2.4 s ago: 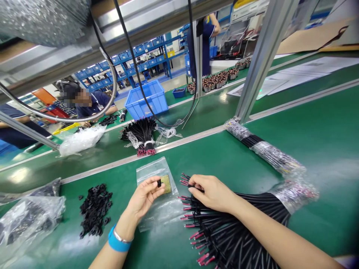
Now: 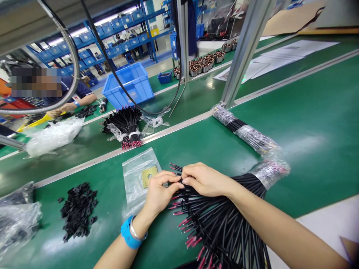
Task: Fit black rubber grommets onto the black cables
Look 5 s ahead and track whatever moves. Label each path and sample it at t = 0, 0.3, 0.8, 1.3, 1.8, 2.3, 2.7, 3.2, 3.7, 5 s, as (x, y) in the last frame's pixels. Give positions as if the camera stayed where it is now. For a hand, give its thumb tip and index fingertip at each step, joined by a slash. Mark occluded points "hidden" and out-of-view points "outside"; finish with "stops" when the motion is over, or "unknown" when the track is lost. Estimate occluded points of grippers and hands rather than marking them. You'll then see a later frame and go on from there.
bundle of black cables with red wire tips: (222, 213) (222, 214) (222, 216) (222, 207) (211, 202) (222, 202) (222, 208) (219, 206) (215, 203) (219, 212)
black rubber grommet: hidden hidden hidden hidden hidden (139, 182) (155, 179) (165, 173) (173, 175) (179, 180)
left hand: (183, 183)/(181, 181) (187, 185)/(184, 182) (178, 186)/(178, 176) (155, 212)/(159, 206) (95, 206)/(97, 204) (137, 184)/(138, 181) (156, 183)/(158, 175) (164, 172)/(159, 171) (175, 180)/(170, 173) (177, 185)/(175, 175)
right hand: (185, 179)/(186, 185) (186, 182)/(187, 186) (185, 186)/(187, 186) (186, 177)/(187, 179) (185, 173)/(183, 173) (185, 174)/(184, 176) (181, 176)/(182, 177) (181, 176)/(182, 179) (184, 179)/(184, 179) (182, 183)/(189, 180)

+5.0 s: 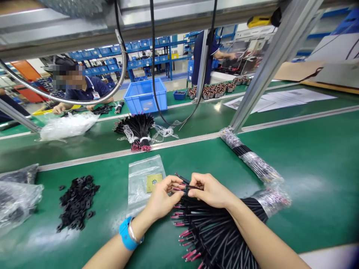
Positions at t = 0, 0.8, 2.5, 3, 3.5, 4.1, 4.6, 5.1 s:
bundle of black cables with red wire tips: (222, 228) (209, 217) (182, 201) (219, 228) stops
black rubber grommet: hidden hidden (174, 180) (174, 178) (182, 181) (187, 188) (186, 185) hidden
left hand: (182, 194)/(182, 184) (95, 191)/(98, 189) (175, 184)/(171, 178) (177, 184)/(172, 177) (182, 186)/(179, 178) (191, 195)/(187, 187) (183, 188)/(184, 180) (181, 205)/(184, 196)
right hand: (188, 193)/(194, 192) (186, 190)/(189, 193) (184, 184)/(180, 190) (185, 184)/(180, 186) (194, 189)/(194, 191) (191, 188)/(190, 194) (191, 186)/(191, 191) (189, 185)/(190, 187)

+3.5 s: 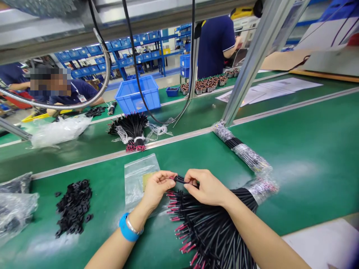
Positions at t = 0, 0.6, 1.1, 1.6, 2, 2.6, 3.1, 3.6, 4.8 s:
bundle of black cables with red wire tips: (213, 220) (213, 221) (213, 221) (214, 222) (214, 222) (204, 215) (217, 217) stops
black rubber grommet: (176, 178) (181, 184) (180, 182) hidden hidden hidden hidden hidden hidden
black rubber grommet: hidden hidden hidden hidden hidden hidden hidden (108, 190) (167, 174)
left hand: (176, 182)/(173, 175) (185, 190)/(182, 183) (178, 185)/(178, 177) (176, 201)/(179, 192) (142, 198)/(146, 191) (82, 209)/(83, 203) (86, 200)/(84, 201) (103, 193)/(99, 190) (166, 175)/(162, 172)
right hand: (188, 184)/(188, 186) (185, 184)/(185, 189) (186, 182)/(185, 187) (184, 181)/(185, 183) (188, 175)/(186, 174) (183, 179)/(185, 178) (180, 180)/(184, 183) (181, 179)/(183, 180) (183, 180)/(186, 184)

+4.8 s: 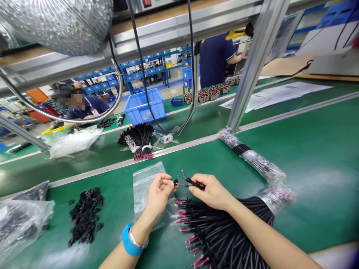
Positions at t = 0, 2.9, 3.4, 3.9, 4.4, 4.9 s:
black rubber grommet: hidden (136, 204) (143, 200) (143, 195) (158, 189) (174, 184)
left hand: (175, 182)/(170, 179) (135, 206)/(140, 198) (142, 206)/(147, 195) (141, 194)/(143, 196) (166, 193)/(167, 196) (172, 180)/(170, 187)

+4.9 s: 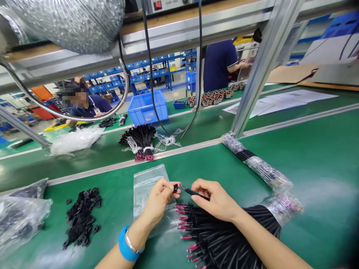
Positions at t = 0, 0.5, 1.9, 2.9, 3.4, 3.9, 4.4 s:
black rubber grommet: (176, 188) (176, 187) (188, 196) hidden hidden hidden hidden
black rubber grommet: hidden hidden hidden hidden (115, 206) (155, 190) (167, 194)
left hand: (174, 184)/(171, 191) (176, 188)/(174, 192) (190, 203)/(187, 198) (92, 224)/(91, 222) (117, 203)/(118, 201) (153, 190)/(157, 188) (167, 195)/(167, 201)
right hand: (194, 197)/(196, 196) (195, 200)/(196, 204) (195, 198)/(195, 203) (191, 195)/(190, 200) (192, 195)/(190, 197) (191, 194)/(190, 197) (191, 194)/(189, 194)

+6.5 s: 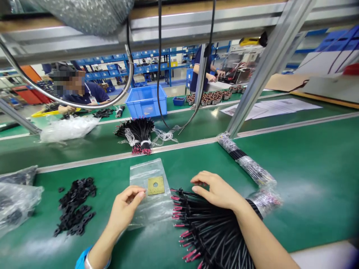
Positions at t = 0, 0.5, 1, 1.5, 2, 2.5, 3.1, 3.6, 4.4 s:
bundle of black cables with red wire tips: (219, 224) (223, 226) (230, 205) (106, 209) (101, 203) (106, 205) (101, 220) (110, 224) (129, 217)
left hand: (144, 192)/(146, 193) (139, 196)/(142, 195) (141, 199)/(143, 194) (94, 219)/(111, 204) (95, 208)/(107, 198) (89, 219)/(98, 209) (112, 218)/(122, 211) (119, 217)/(127, 212) (125, 216)/(130, 208)
right hand: (194, 187)/(192, 185) (263, 240)/(225, 197) (269, 218)/(254, 203) (138, 237)/(140, 205) (130, 233)/(134, 207) (136, 235)/(138, 211) (127, 185)/(131, 188) (135, 187)/(136, 193) (156, 198)/(155, 193)

